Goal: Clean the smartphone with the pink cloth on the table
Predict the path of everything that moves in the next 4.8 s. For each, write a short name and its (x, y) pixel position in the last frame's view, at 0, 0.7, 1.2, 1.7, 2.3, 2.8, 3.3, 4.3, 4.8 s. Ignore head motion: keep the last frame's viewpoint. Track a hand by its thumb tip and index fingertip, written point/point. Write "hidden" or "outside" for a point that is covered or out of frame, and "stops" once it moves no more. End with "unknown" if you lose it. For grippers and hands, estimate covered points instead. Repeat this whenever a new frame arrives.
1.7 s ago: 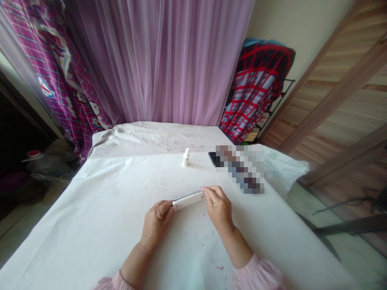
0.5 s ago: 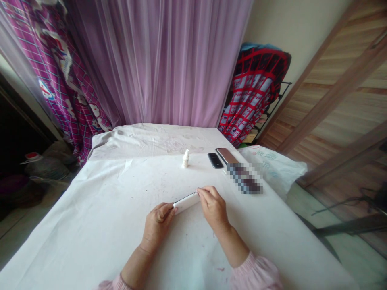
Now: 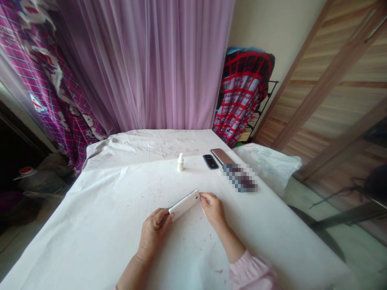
white smartphone with black screen: (184, 205) (180, 208) (178, 206) (174, 210) (177, 210) (177, 210) (178, 211) (188, 209) (186, 212)
small folded pink cloth: (200, 196) (198, 201) (187, 189) (174, 197) (180, 194) (179, 195) (187, 208) (173, 219) (198, 198)
left hand: (171, 215)/(173, 217) (180, 195)/(180, 200) (173, 203)/(172, 200) (172, 209)/(174, 203) (171, 211)/(173, 205) (171, 212)/(173, 207) (172, 200)/(175, 201) (172, 224)/(175, 220) (173, 225)/(174, 223)
right hand: (203, 196)/(197, 195) (200, 194)/(195, 192) (193, 190)/(185, 187) (180, 200)/(170, 197) (187, 195)/(177, 191) (186, 196)/(176, 193) (186, 194)/(181, 192) (178, 217)/(172, 217) (202, 200)/(195, 198)

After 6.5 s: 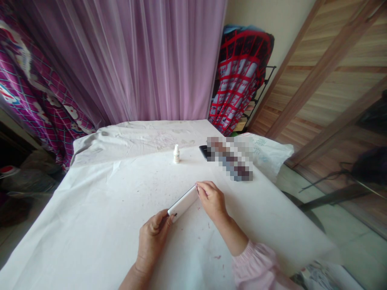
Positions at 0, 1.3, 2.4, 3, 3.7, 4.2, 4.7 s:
white smartphone with black screen: (183, 204) (182, 201) (180, 202) (185, 204) (185, 201) (185, 201) (178, 197)
small folded pink cloth: (197, 187) (170, 204) (194, 187) (199, 191) (197, 189) (195, 197) (192, 193)
left hand: (171, 217)/(171, 214) (166, 209)/(167, 203) (167, 209)/(167, 205) (179, 222)/(183, 220) (181, 217)/(173, 200) (177, 215)/(171, 198) (157, 203)/(161, 190)
right hand: (201, 186)/(195, 184) (173, 205)/(169, 206) (199, 186)/(193, 185) (203, 190)/(198, 190) (199, 189)/(195, 189) (196, 197)/(192, 198) unknown

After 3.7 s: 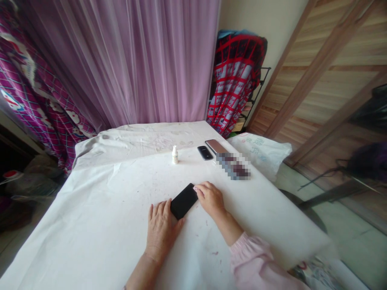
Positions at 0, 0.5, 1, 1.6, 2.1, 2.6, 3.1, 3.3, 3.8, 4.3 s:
white smartphone with black screen: (184, 201) (184, 201) (177, 196) (179, 193) (180, 195) (181, 196) (181, 198) stops
small folded pink cloth: (195, 188) (193, 196) (191, 193) (188, 189) (187, 192) (188, 193) (189, 193) (191, 192) (200, 191) (193, 202)
left hand: (180, 216)/(172, 199) (176, 214)/(170, 198) (157, 203)/(160, 190) (180, 199)/(171, 184) (185, 200)/(179, 182) (184, 210)/(180, 183) (186, 211)/(180, 186) (187, 211)/(180, 185) (187, 215)/(180, 186) (188, 216)/(180, 186)
right hand: (197, 188)/(194, 189) (194, 197)/(191, 197) unknown

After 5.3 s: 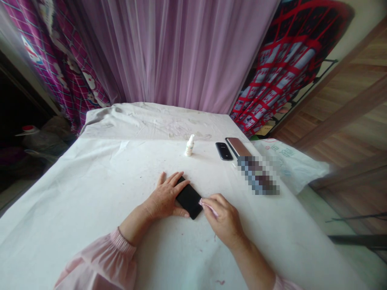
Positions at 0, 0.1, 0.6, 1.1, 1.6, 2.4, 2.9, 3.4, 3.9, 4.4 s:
small folded pink cloth: (205, 205) (206, 203) (199, 212) (197, 215) (206, 207) (199, 214) (207, 207) (201, 213) (197, 218) (204, 209)
right hand: (207, 203)/(200, 202) (208, 202)/(201, 200) (200, 210)/(194, 210) (199, 212)/(192, 213) (207, 206)/(201, 205) (201, 212)/(195, 213) (208, 205)/(202, 205) (202, 211)/(196, 212) (200, 216)/(192, 217) (206, 208)/(199, 208)

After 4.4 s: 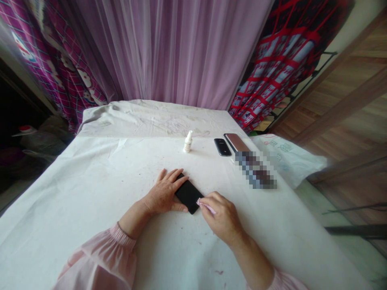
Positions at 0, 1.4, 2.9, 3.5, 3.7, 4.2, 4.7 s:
small folded pink cloth: (203, 204) (203, 203) (200, 206) (196, 209) (202, 205) (206, 202) (204, 205)

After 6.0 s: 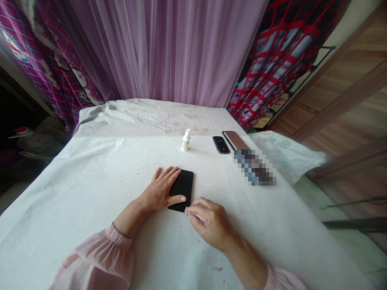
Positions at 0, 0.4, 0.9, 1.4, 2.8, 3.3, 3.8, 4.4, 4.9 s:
white smartphone with black screen: (181, 191) (187, 192) (188, 193) stops
small folded pink cloth: (191, 213) (188, 213) (197, 200) (194, 206) (199, 200) (196, 201) (198, 200) (184, 209) (204, 196)
left hand: (185, 201)/(182, 170) (188, 196)/(189, 176) (188, 198)/(190, 177) (186, 197)/(192, 178) (191, 212)/(190, 180) (184, 217)/(183, 183) (183, 223)/(181, 182) (179, 219)/(179, 182) (177, 217)/(180, 183)
right hand: (194, 212)/(186, 214) (191, 211)/(184, 212) (198, 198)/(193, 198) (195, 204)/(189, 205) (200, 199)/(195, 199) (199, 199)/(193, 202) (200, 198)/(194, 199) (188, 207)/(182, 211) (204, 194)/(199, 195)

